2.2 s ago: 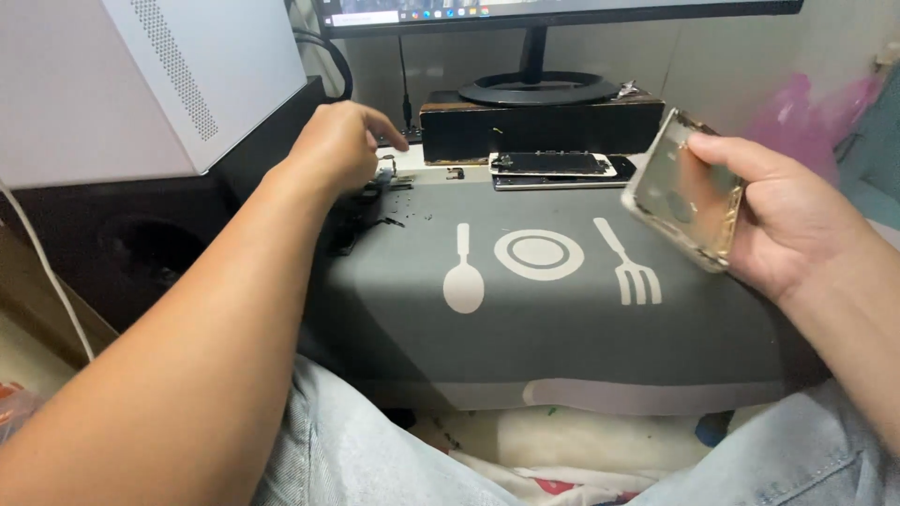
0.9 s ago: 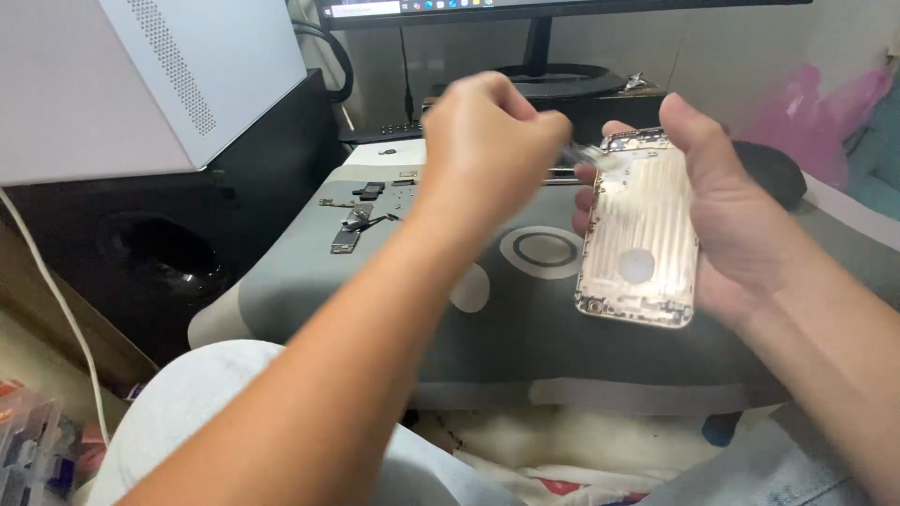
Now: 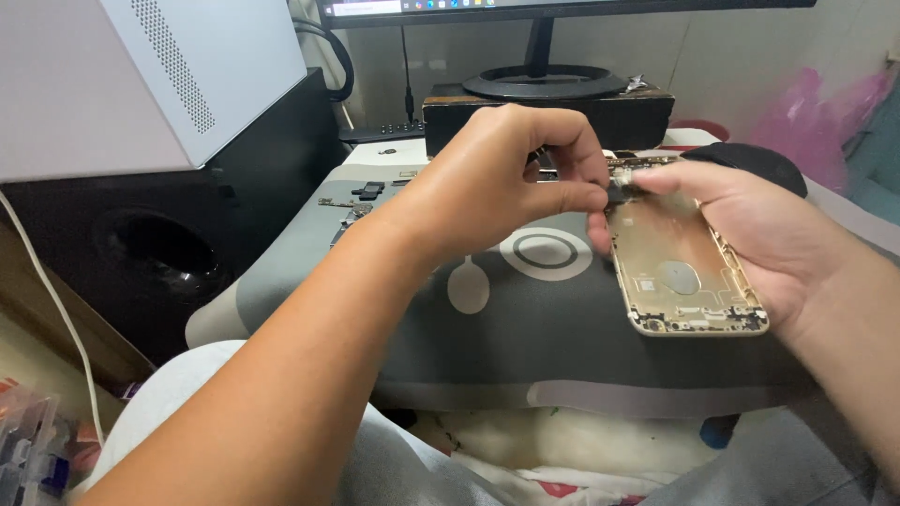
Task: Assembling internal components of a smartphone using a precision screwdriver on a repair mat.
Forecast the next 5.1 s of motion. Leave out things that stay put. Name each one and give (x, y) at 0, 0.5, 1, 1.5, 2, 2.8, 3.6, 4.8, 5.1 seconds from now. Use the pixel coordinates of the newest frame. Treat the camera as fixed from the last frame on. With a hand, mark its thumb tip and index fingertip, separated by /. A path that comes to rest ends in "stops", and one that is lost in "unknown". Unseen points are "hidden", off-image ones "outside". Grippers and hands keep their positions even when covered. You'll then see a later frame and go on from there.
gold phone rear housing: (681, 250) (671, 257) (670, 259) (671, 255) (675, 244) (672, 249) (678, 252) (656, 242) (652, 224)
black precision screwdriver: (533, 166) (539, 156) (545, 146) (551, 136) hidden hidden (570, 144) (506, 182) (509, 169)
black flex cable assembly with white connector: (617, 186) (618, 182) (612, 189) (618, 172) (629, 158) (624, 166) (626, 166) (603, 161) (608, 145)
left hand: (602, 199)/(589, 200) (621, 169)/(602, 170) (621, 177)/(600, 177) (617, 146)/(598, 150) (614, 135)/(590, 143) (621, 163)/(595, 168) (626, 152)/(602, 150) (611, 143)/(606, 152) (616, 122)/(606, 136)
right hand: (632, 181)/(602, 202) (630, 208)/(577, 215) (632, 193)/(581, 220) (650, 174)/(587, 193) (650, 171)/(588, 185) (647, 167)/(607, 175) (647, 159)/(599, 177) (637, 143)/(609, 155) (644, 118)/(639, 149)

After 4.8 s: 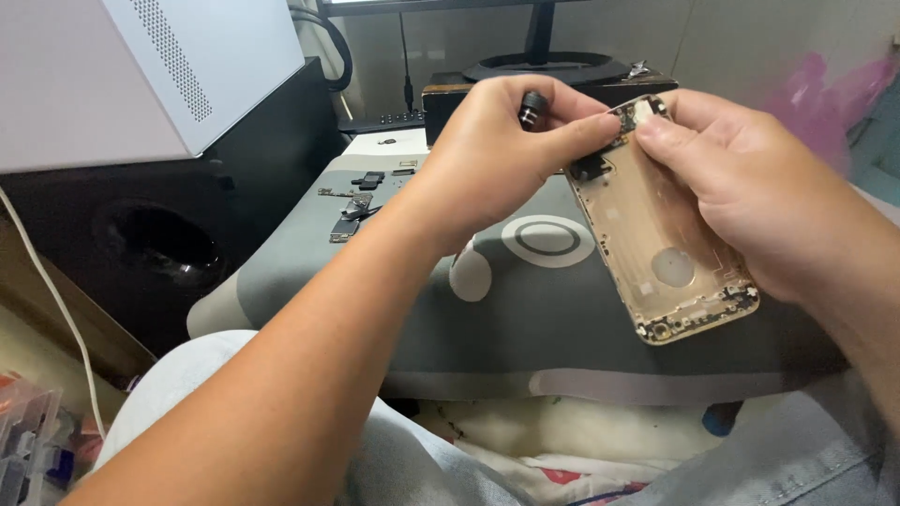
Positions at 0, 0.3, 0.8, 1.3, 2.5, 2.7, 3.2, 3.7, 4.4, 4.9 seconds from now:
gold phone rear housing: (661, 225) (658, 206) (679, 244) (660, 211) (676, 171) (670, 185) (666, 246) (682, 257) (687, 250) (693, 272)
black precision screwdriver: (509, 166) (512, 152) (503, 185) (506, 149) (526, 119) (526, 121) (501, 181) (515, 191) (514, 189) (558, 147)
black flex cable assembly with white connector: (607, 143) (612, 126) (604, 158) (615, 125) (642, 99) (635, 111) (603, 156) (613, 165) (613, 160) (609, 190)
left hand: (616, 123)/(610, 134) (621, 101)/(611, 117) (606, 138)/(590, 154) (628, 98)/(614, 96) (654, 68)/(637, 71) (651, 72)/(625, 88) (596, 141)/(601, 145) (614, 149)/(612, 153) (612, 146)/(607, 149) (599, 191)/(594, 185)
right hand: (641, 125)/(613, 138) (649, 98)/(644, 131) (637, 146)/(614, 146) (657, 100)/(642, 84) (694, 50)/(711, 44) (673, 58)/(700, 48) (637, 134)/(618, 138) (629, 158)/(623, 171) (627, 168)/(619, 158) (609, 199)/(606, 209)

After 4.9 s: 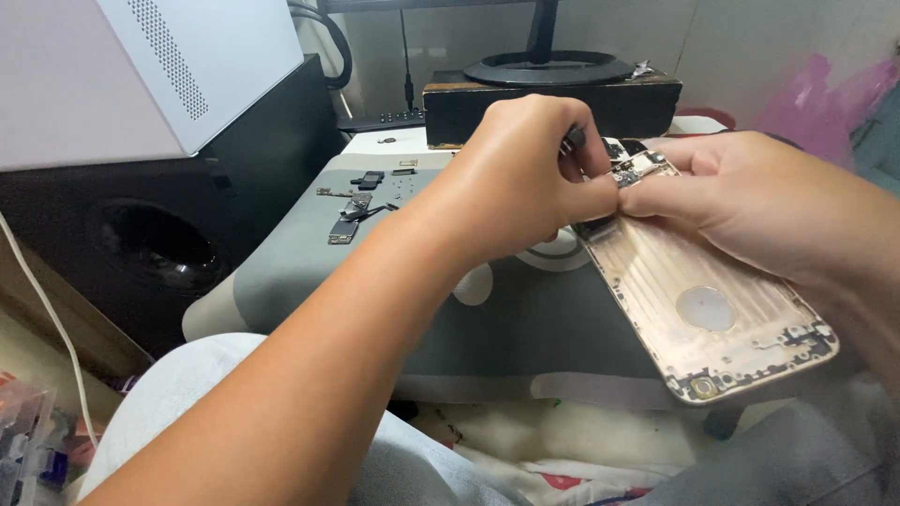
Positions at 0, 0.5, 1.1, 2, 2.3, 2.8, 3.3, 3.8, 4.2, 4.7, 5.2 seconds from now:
gold phone rear housing: (700, 278) (704, 241) (621, 216) (599, 227) (593, 226) (607, 223) (603, 218) (612, 228) (600, 221) stops
black precision screwdriver: (562, 149) (500, 200) (436, 177) (372, 94) (315, 69) (376, 139) (501, 147) (544, 189) (409, 87) (402, 99) (428, 108)
black flex cable assembly with white connector: (615, 194) (588, 181) (598, 255) (597, 263) (592, 254) (618, 257) (595, 256) (608, 258) (591, 258) stops
small dark metal bracket: (404, 171) (404, 171) (404, 171) (404, 171) (404, 171) (404, 173) (486, 203) (586, 240) (584, 240) (582, 241) (581, 226)
left hand: (605, 194)/(599, 189) (589, 174)/(571, 183) (460, 83)/(464, 91) (347, 39)/(378, 78) (317, 58)/(347, 89) (386, 163)/(378, 170) (533, 191)/(523, 197) (570, 242)/(563, 244) (454, 71)/(467, 89) (445, 84)/(459, 102) (481, 103)/(472, 126)
right hand: (615, 203)/(611, 213) (645, 172)/(636, 200) (659, 187)/(643, 152) (567, 241)/(574, 236) (568, 272)/(554, 266) (613, 270)/(577, 259) (610, 240)/(584, 227) (597, 232)/(585, 246) (594, 239)/(589, 251) (593, 234)/(591, 240) (596, 232)/(601, 243)

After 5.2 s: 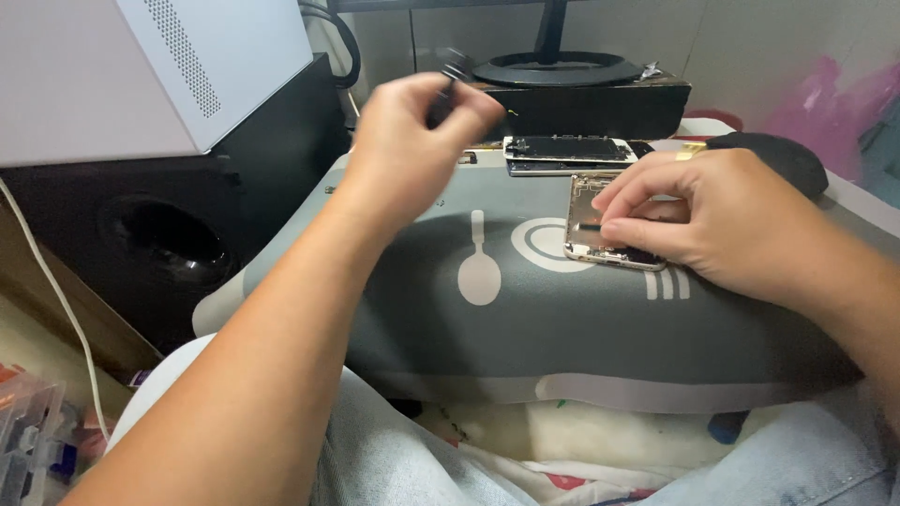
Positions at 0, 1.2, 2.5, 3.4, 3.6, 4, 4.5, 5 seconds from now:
black precision screwdriver: (440, 107) (521, 160) (491, 131) (442, 97) (391, 41) (327, 108) (351, 124) (354, 116)
small dark metal bracket: (591, 226) (601, 195) (584, 240) (583, 241) (584, 241) (583, 241) (590, 241) (590, 241)
left hand: (493, 103)/(483, 125) (569, 170)/(572, 195) (534, 137)/(522, 164) (493, 88)/(486, 114) (411, 31)/(446, 58) (325, 95)/(343, 106) (354, 130)/(356, 129) (363, 119)/(365, 119)
right hand: (605, 232)/(611, 243) (620, 199)/(610, 201) (596, 242)/(598, 254) (594, 242)/(593, 255) (595, 245)/(598, 257) (597, 243)/(591, 250) (614, 195)/(603, 204) (616, 178)/(613, 184)

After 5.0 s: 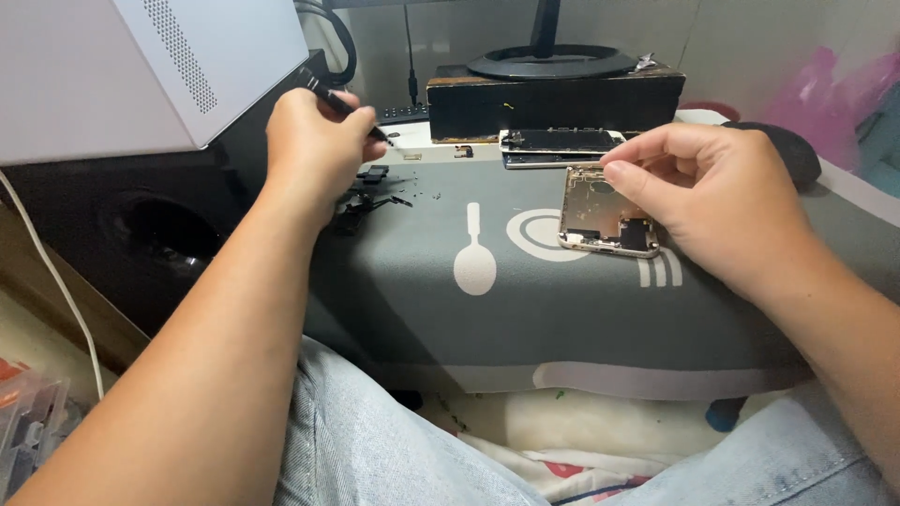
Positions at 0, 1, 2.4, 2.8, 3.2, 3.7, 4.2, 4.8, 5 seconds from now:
black precision screwdriver: (349, 111) (523, 128) (526, 130) (527, 130) (513, 107) (541, 126) (538, 125) (543, 126) (546, 131)
left hand: (358, 114)/(359, 114) (544, 118)/(540, 124) (544, 117)/(542, 124) (544, 119)/(540, 123) (530, 109)/(504, 80) (556, 150)/(540, 40) (551, 142)/(537, 37) (556, 151)/(546, 44) (557, 152)/(548, 45)
right hand: (609, 168)/(606, 174) (598, 184)/(603, 181) (599, 182)/(611, 195) (599, 183)/(610, 195) (599, 203)/(597, 216) (586, 229)/(604, 246) (592, 233)/(594, 241) stops

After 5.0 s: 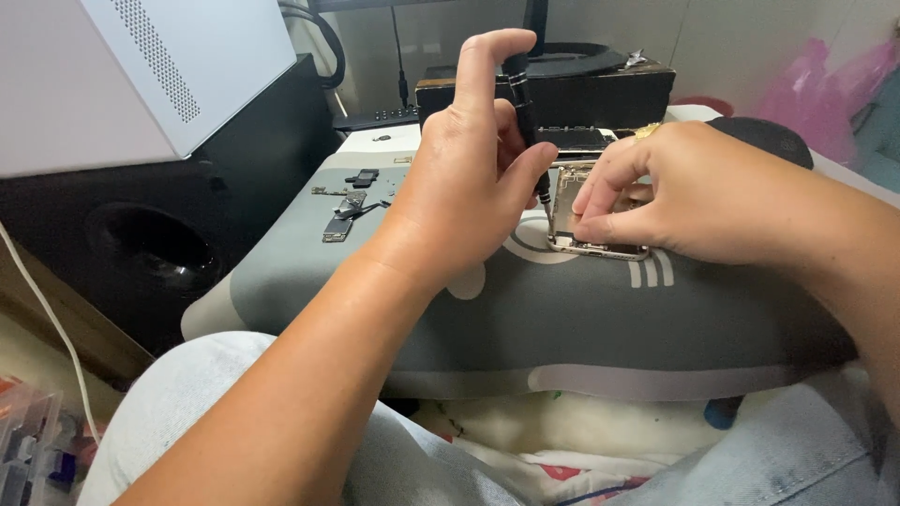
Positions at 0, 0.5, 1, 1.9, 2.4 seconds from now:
black precision screwdriver: (530, 134) (536, 136) (553, 139) stops
left hand: (543, 154)/(529, 47) (547, 158)/(543, 52) (541, 131)/(574, 44) (567, 105)/(573, 53) (552, 108)/(576, 44)

